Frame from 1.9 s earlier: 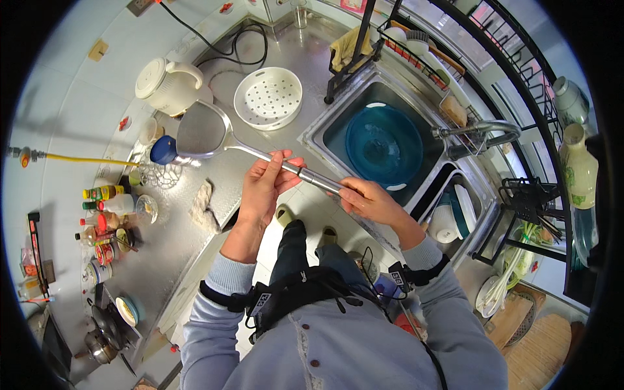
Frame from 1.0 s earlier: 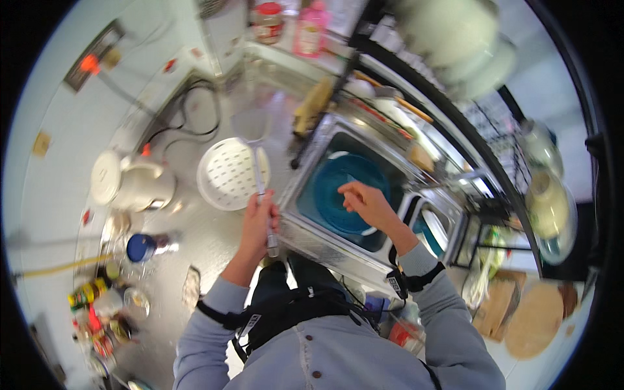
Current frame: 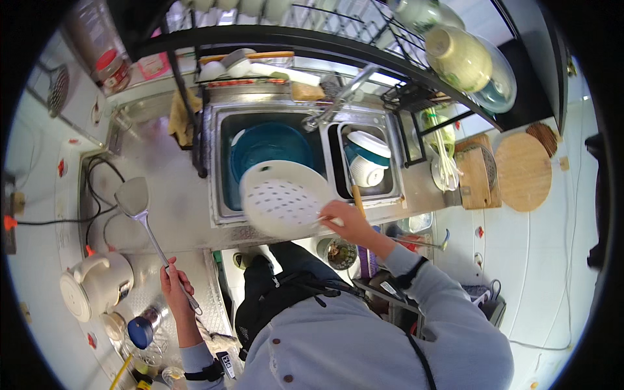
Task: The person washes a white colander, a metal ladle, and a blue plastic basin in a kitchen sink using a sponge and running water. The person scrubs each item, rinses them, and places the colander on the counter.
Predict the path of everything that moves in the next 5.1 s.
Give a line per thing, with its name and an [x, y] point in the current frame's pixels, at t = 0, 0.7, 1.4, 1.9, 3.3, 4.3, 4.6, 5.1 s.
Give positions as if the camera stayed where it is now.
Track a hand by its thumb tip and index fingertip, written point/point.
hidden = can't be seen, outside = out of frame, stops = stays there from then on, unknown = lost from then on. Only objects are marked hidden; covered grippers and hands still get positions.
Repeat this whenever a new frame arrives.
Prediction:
metal spatula: [154, 242] [183, 223] [182, 220] [177, 219] [152, 205] [147, 214] [147, 218] [144, 221]
white perforated colander: [288, 200] [377, 143] [364, 141] stops
yellow-brown sponge: [306, 92] [306, 92] [302, 92] [346, 94] [158, 29] [157, 23] [155, 29] [161, 21]
left hand: [170, 265]/[174, 259] [187, 235]/[195, 228] [189, 233]/[198, 228] [181, 229]/[190, 225] [163, 226]/[171, 223] [156, 233]/[166, 230] [156, 237]/[165, 234] [154, 239]/[163, 235]
right hand: [323, 222]/[322, 216] [398, 160]/[392, 159] [314, 103]/[312, 88] [362, 97]/[358, 93] [163, 11]/[161, 22] [152, 11]/[153, 16] [157, 14]/[158, 13] [161, 0]/[164, 13]

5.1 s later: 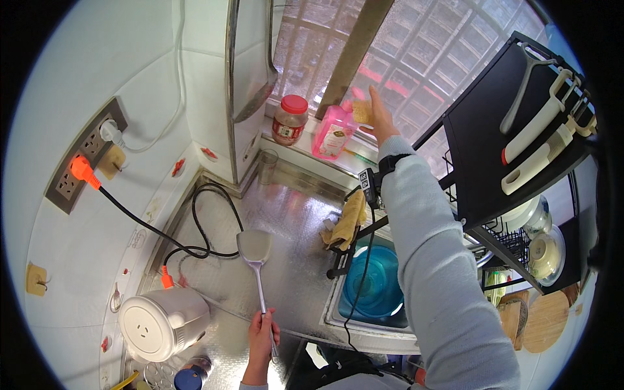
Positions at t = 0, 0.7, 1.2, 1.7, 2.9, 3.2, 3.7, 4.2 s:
metal spatula: [260, 290] [255, 290] [259, 285] [260, 296] [397, 329] [397, 328] [389, 322] [383, 313]
yellow-brown sponge: [362, 111] [361, 107] [362, 112] [359, 119] [393, 295] [393, 287] [392, 279] [386, 298]
left hand: [267, 313]/[275, 312] [263, 312]/[269, 311] [266, 308]/[272, 307] [266, 316]/[273, 315] [399, 347]/[396, 349] [397, 343]/[395, 348] [391, 334]/[387, 339] [387, 324]/[383, 327]
right hand: [371, 89]/[360, 100] [355, 85]/[352, 97] [354, 88]/[351, 101] [377, 107]/[362, 110] [395, 303]/[392, 298] [396, 290]/[392, 288] [389, 289]/[386, 285] [385, 304]/[384, 300]

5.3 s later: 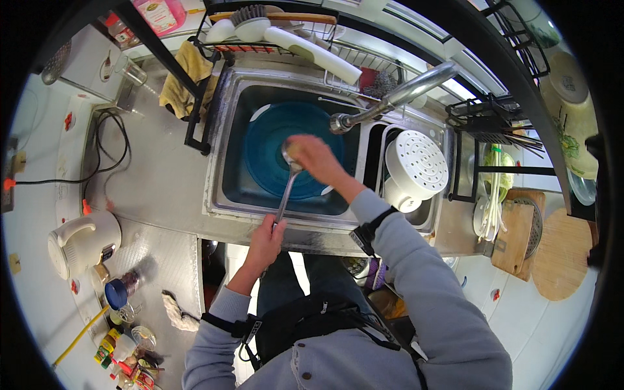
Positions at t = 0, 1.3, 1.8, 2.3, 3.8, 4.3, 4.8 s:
metal spatula: [286, 197] [298, 156] [291, 165] [294, 173] [295, 159] [285, 162] [292, 175]
yellow-brown sponge: [294, 151] [299, 171] [296, 170] [307, 134] [298, 170] [319, 189] [338, 201]
left hand: [284, 224]/[279, 227] [309, 201]/[306, 206] [298, 205]/[296, 220] [293, 212]/[290, 227] [295, 201]/[300, 212] [291, 160]/[295, 163] [262, 147]/[278, 155]
right hand: [299, 153]/[296, 138] [294, 153]/[293, 153] [296, 143]/[291, 153] [306, 144]/[313, 126] [282, 173]/[283, 175] [317, 202]/[323, 188] [339, 211]/[342, 195]

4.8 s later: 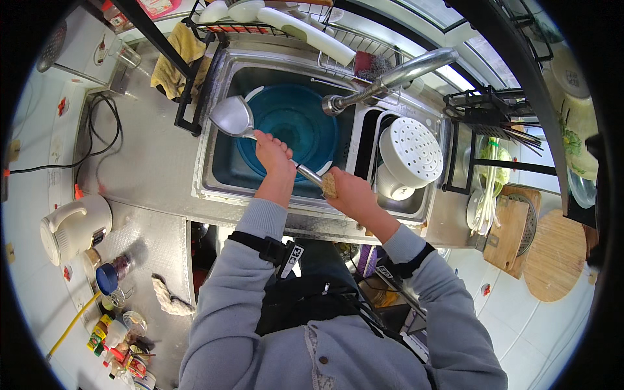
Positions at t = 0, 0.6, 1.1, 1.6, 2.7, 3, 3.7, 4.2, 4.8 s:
metal spatula: [283, 157] [285, 154] [288, 180] [265, 180] [268, 157] stops
yellow-brown sponge: [329, 185] [314, 185] [291, 119] [283, 137] [289, 132] [276, 131] [282, 132] [265, 161] [292, 125]
left hand: [254, 129]/[269, 137] [282, 132]/[288, 133] [293, 175]/[296, 188] [273, 175]/[275, 185] [263, 169]/[262, 165] [264, 171]/[263, 167] [263, 171]/[261, 168] [269, 167]/[274, 171] [265, 173]/[269, 176]
right hand: [330, 196]/[333, 179] [299, 193]/[310, 184] [289, 125]/[294, 102] [293, 144]/[281, 126] [292, 134]/[283, 124] [279, 131]/[271, 120] [287, 134]/[278, 126] [275, 166]/[265, 155] [290, 129]/[283, 119]

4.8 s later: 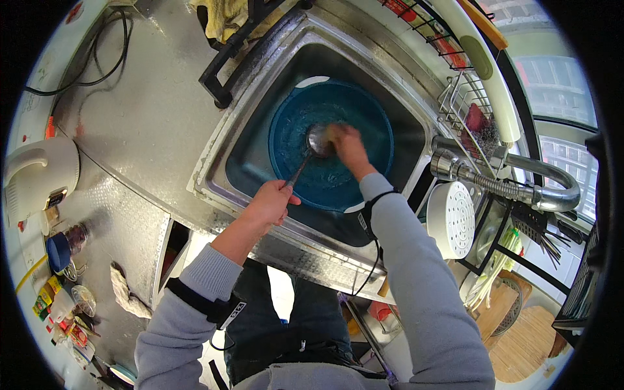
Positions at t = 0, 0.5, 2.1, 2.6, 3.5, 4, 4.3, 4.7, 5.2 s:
metal spatula: [300, 170] [312, 171] [337, 178] [340, 166] [290, 178] [292, 171] [294, 168] [298, 168] [303, 167]
yellow-brown sponge: [333, 135] [311, 167] [373, 220] [375, 220] [332, 131] [322, 133] [332, 130] [346, 142] [330, 135]
left hand: [290, 187]/[292, 190] [307, 186]/[309, 191] [335, 151]/[350, 159] [356, 170]/[360, 175] [293, 191]/[283, 182] [296, 187]/[294, 181] [296, 183]/[295, 179] [294, 180]/[294, 179] [285, 204]/[286, 178]
right hand: [330, 138]/[326, 124] [315, 170]/[314, 152] [360, 229]/[370, 203] [366, 225]/[372, 210] [322, 133]/[330, 117] [318, 140]/[313, 125] [324, 141]/[320, 125] [342, 153]/[337, 136] [345, 140]/[344, 118]

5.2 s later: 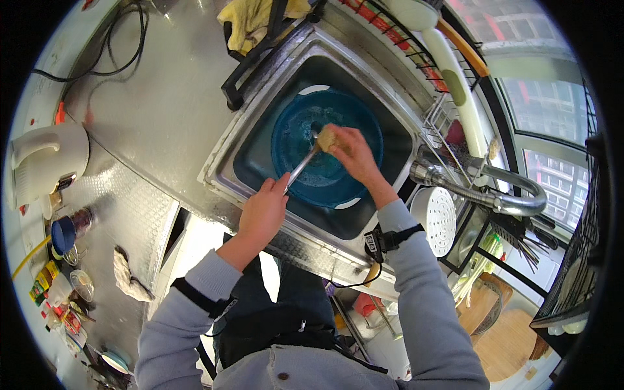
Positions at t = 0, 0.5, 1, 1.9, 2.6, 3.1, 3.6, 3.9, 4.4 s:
metal spatula: [301, 166] [304, 184] [304, 170] [305, 167] [301, 165] [307, 161] [308, 157] [310, 155] [305, 170]
yellow-brown sponge: [327, 138] [347, 137] [339, 159] [307, 172] [321, 170] [313, 157] [321, 174] [295, 174] [334, 134]
left hand: [284, 197]/[285, 175] [274, 222]/[281, 197] [302, 188]/[300, 176] [276, 154]/[307, 158] [288, 163]/[295, 163] [280, 160]/[308, 168] [304, 172]/[300, 168] [274, 160]/[300, 168] [293, 183]/[293, 188]
right hand: [339, 144]/[340, 124] [347, 144]/[347, 127] [333, 157]/[334, 146] [308, 183]/[308, 163] [320, 173]/[321, 159] [317, 168]/[317, 146] [320, 175]/[322, 160] [304, 178]/[305, 158] [330, 138]/[333, 124]

